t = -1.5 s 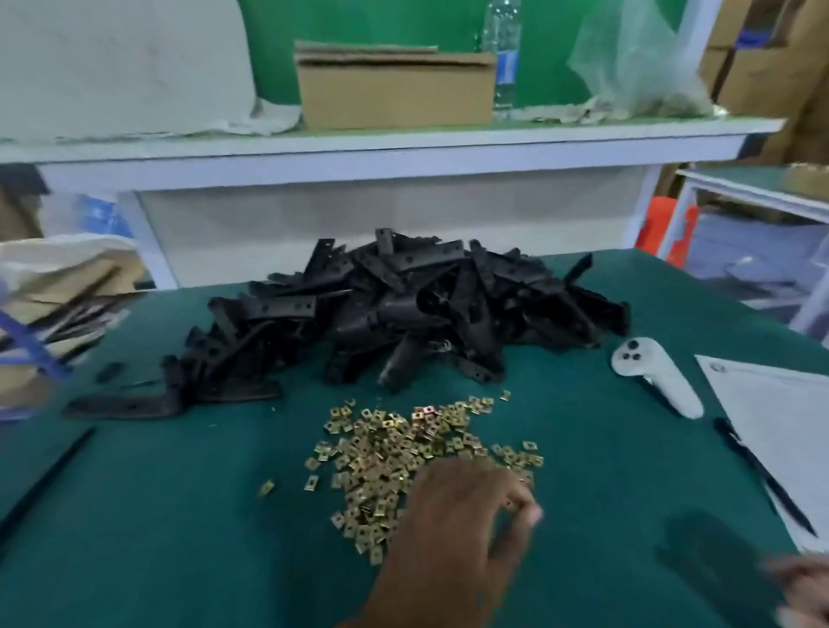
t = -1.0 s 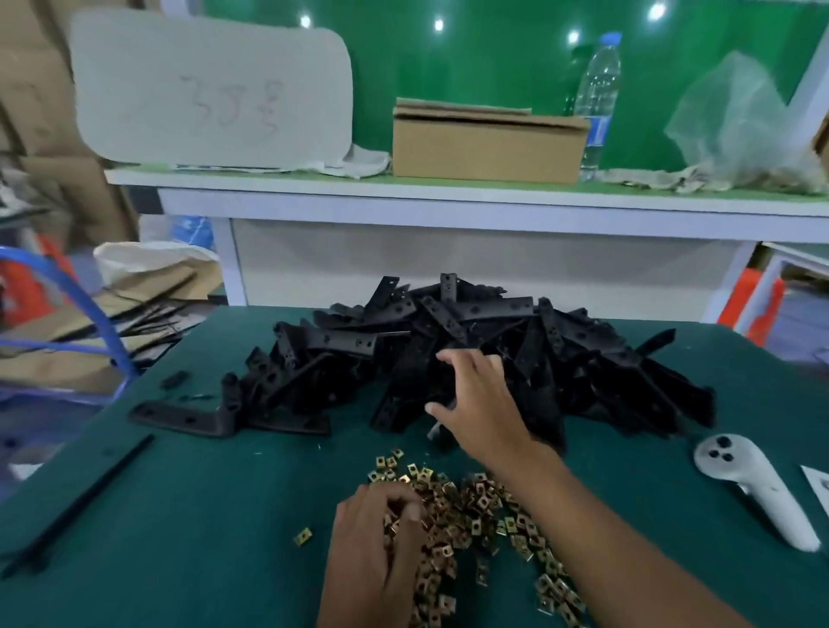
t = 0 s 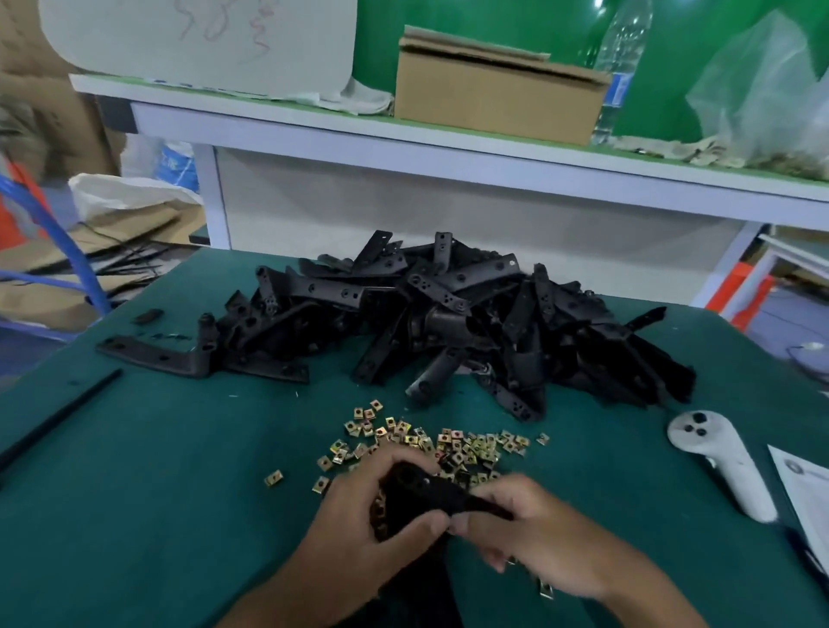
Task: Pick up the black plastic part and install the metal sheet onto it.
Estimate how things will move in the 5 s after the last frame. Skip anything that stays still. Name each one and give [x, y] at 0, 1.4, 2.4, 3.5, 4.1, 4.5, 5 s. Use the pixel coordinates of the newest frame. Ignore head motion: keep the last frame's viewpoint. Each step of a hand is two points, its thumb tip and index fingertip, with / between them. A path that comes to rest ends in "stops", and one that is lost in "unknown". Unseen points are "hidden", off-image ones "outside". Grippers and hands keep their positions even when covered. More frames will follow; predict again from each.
black angled plastic part: [417, 544] [437, 547] [442, 550] [444, 560] [465, 575] [458, 574] [458, 579]
small brass metal clip: hidden [473, 458] [504, 440] [490, 460] [487, 489] [467, 496] [464, 508]
left hand: [445, 504]/[436, 469] [449, 523]/[432, 479] [450, 517]/[426, 473] [459, 534]/[427, 484] [459, 536]/[453, 474] [460, 533]/[435, 469] [465, 536]/[434, 470]
right hand: [442, 518]/[477, 556] [481, 465]/[472, 455] [500, 441]/[490, 449] [488, 460]/[503, 463] [485, 480]/[483, 485] [475, 492]/[465, 485] [466, 497]/[463, 498]

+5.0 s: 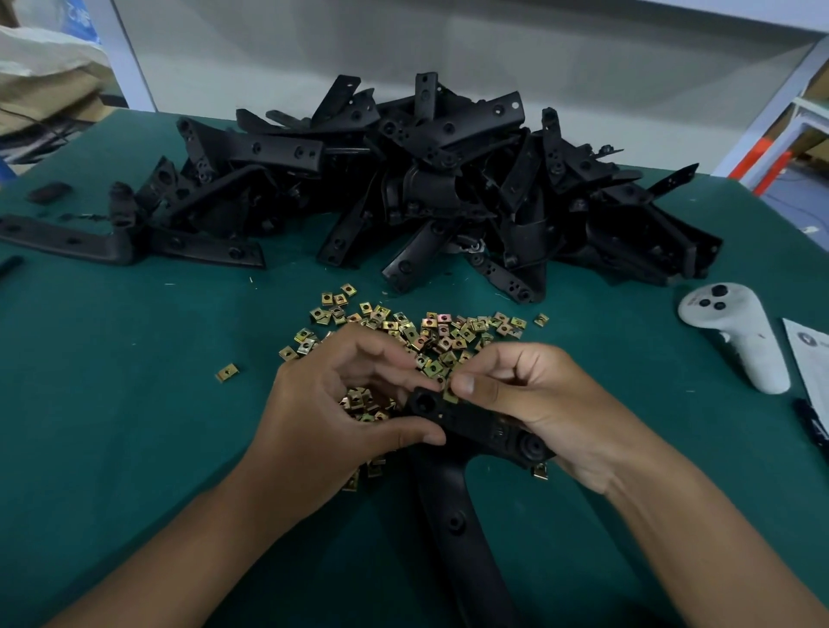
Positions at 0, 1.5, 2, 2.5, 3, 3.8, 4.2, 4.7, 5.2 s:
black angled plastic part: [443, 471] [433, 448] [423, 438] [423, 449] [420, 445] [419, 432] [415, 434] stops
small brass metal clip: [451, 395] [431, 386] [422, 375] [413, 386] [408, 386] [408, 370] [405, 365] [408, 371] [404, 364]
small brass metal clip: hidden hidden hidden [506, 337] [494, 335] [491, 340] [467, 367] [462, 377] [457, 375]
left hand: [452, 425]/[412, 353] [433, 399]/[400, 348] [422, 390]/[424, 350] [442, 433]/[421, 356] [433, 427]/[415, 361] [431, 404]/[422, 353] [427, 398]/[421, 343] [426, 399]/[423, 342] [423, 391]/[417, 339]
right hand: [452, 383]/[450, 384] [494, 361]/[470, 336] [505, 331]/[476, 313] [499, 354]/[477, 314] [493, 340]/[476, 329] [487, 340]/[486, 350] [472, 360]/[452, 349] [468, 371]/[459, 370] [467, 363]/[459, 376]

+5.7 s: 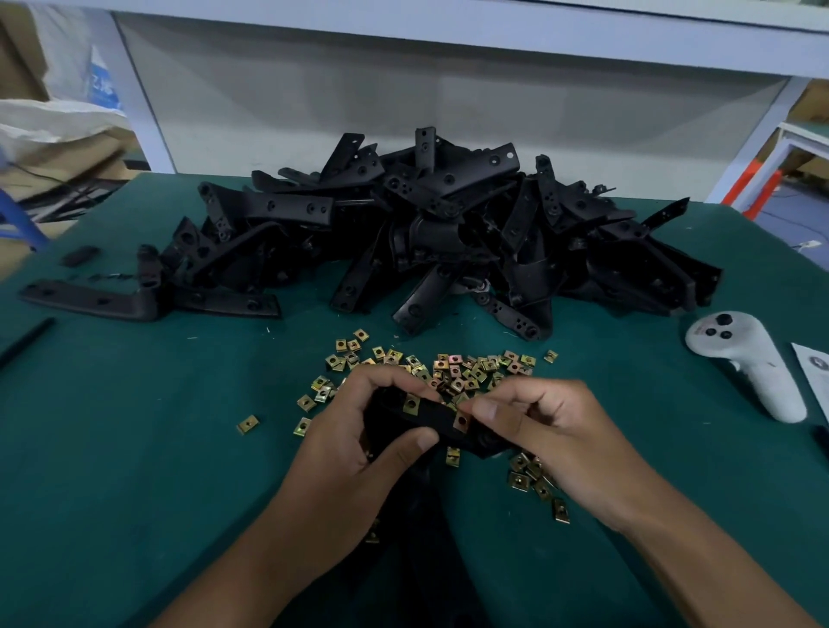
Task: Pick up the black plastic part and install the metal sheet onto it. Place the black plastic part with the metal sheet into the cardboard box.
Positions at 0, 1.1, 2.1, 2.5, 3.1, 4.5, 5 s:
black angled plastic part: [471, 171] [471, 171] [471, 171] [471, 171] [471, 171] [424, 300] [368, 332]
small brass metal clip: [412, 404] [400, 404] outside hidden hidden hidden hidden
small brass metal clip: [461, 422] [450, 413] outside hidden hidden hidden hidden
left hand: [432, 428]/[425, 385] [426, 430]/[416, 380] outside unknown
right hand: [474, 401]/[463, 416] [507, 375]/[503, 388] outside unknown

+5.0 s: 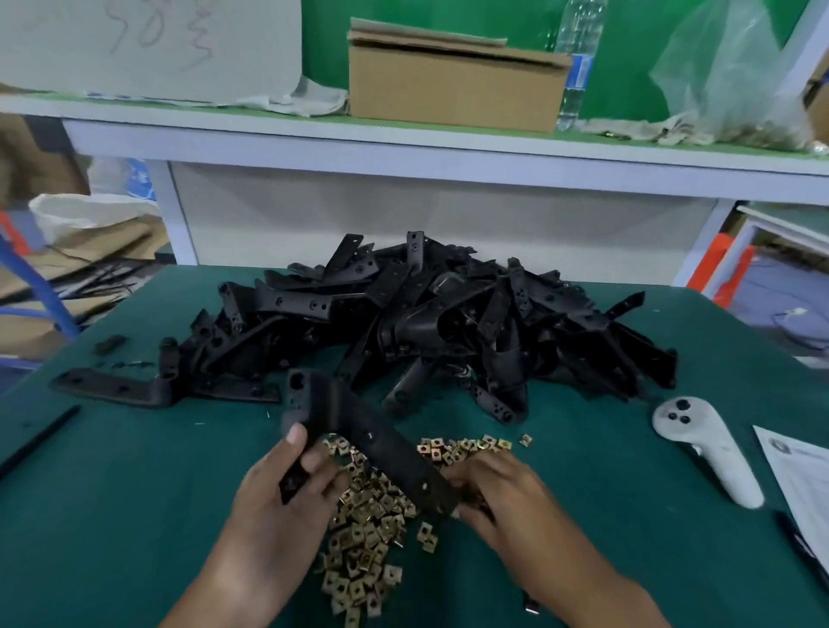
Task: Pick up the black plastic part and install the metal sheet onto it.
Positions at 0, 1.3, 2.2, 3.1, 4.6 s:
black angled plastic part: [356, 425] [399, 562] [400, 555] [405, 570] [424, 593]
small brass metal clip: hidden [458, 483] [438, 498] [450, 515] [481, 557]
small brass metal clip: hidden hidden hidden [468, 465] [438, 521]
left hand: [307, 430]/[297, 449] [425, 529]/[425, 511] [427, 515]/[418, 498] [435, 528]/[426, 529] [448, 573]/[422, 518]
right hand: [443, 504]/[433, 470] [464, 483]/[451, 467] [458, 491]/[437, 485] [473, 469]/[471, 463] [441, 515]/[445, 483]

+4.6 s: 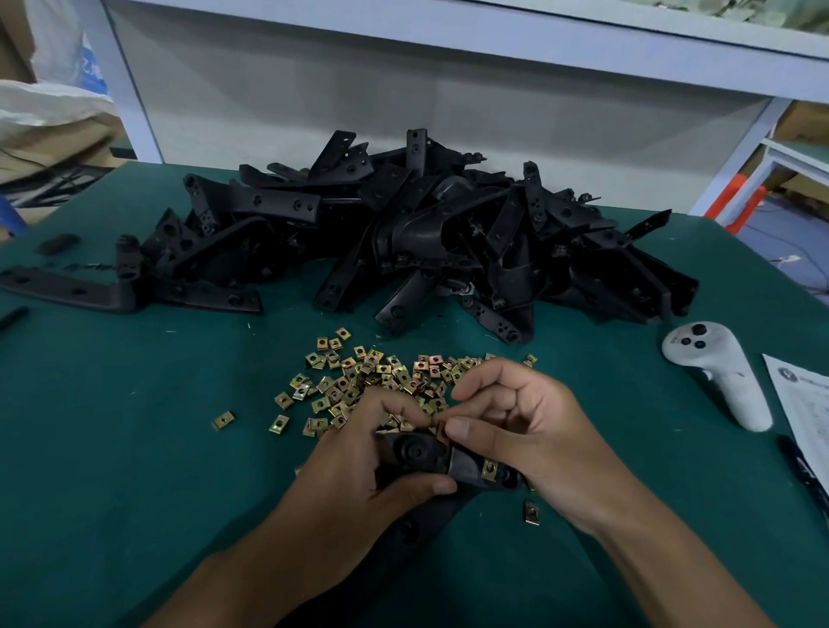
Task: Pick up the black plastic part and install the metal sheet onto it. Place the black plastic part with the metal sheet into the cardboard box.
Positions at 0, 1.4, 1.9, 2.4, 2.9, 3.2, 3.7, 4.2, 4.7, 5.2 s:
black angled plastic part: [425, 505] [581, 563] hidden hidden hidden hidden hidden hidden hidden hidden
black angled plastic part: [425, 232] [425, 232] [425, 232] [425, 232] [425, 232] [425, 232] [430, 439] [418, 491] [406, 491] [405, 494]
small brass metal clip: [490, 470] [626, 479] hidden hidden hidden hidden hidden hidden hidden hidden
small brass metal clip: [442, 433] [539, 466] hidden hidden hidden hidden hidden hidden hidden hidden
left hand: [452, 485]/[423, 429] [571, 514]/[544, 451] unknown
right hand: [445, 426]/[450, 393] [618, 510]/[612, 448] unknown

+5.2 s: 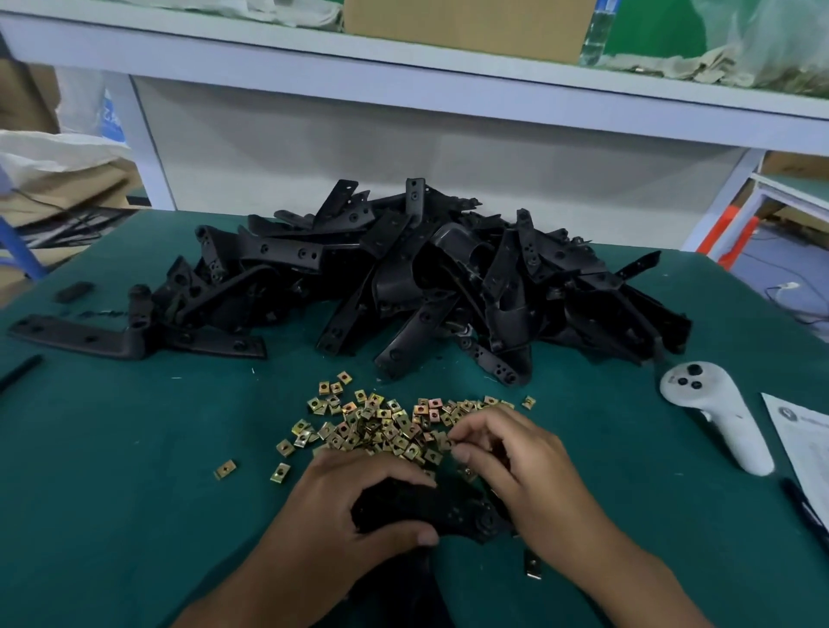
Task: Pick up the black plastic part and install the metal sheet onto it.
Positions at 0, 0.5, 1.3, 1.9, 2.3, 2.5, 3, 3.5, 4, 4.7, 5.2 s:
black angled plastic part: [404, 550] [406, 559] [401, 560] [412, 561] [419, 567] [415, 567] [413, 574] [418, 583] [411, 562] [434, 586] [432, 581]
small brass metal clip: [447, 444] [449, 451] [444, 459] [451, 472] [453, 481] [452, 486] [456, 511] [464, 518] [467, 508] [494, 545] [491, 536]
small brass metal clip: hidden hidden hidden hidden hidden hidden hidden [473, 456] [466, 450] [453, 473] [452, 481]
left hand: [442, 544]/[436, 478] [442, 556]/[424, 429] [433, 539]/[414, 478] [430, 540]/[412, 478] [436, 535]/[411, 477] [432, 531]/[414, 477] [438, 533]/[420, 477] [444, 560]/[407, 487] [425, 516]/[432, 449] [436, 545]/[442, 479] [435, 536]/[435, 467]
right hand: [453, 449]/[452, 448] [454, 451]/[451, 444] [452, 455]/[436, 451] [462, 459]/[443, 457] [455, 468]/[441, 466] [462, 467]/[439, 464] [486, 495]/[446, 492] [477, 460]/[458, 431] [473, 455]/[460, 432] [467, 485]/[458, 435] [453, 482]/[459, 433]

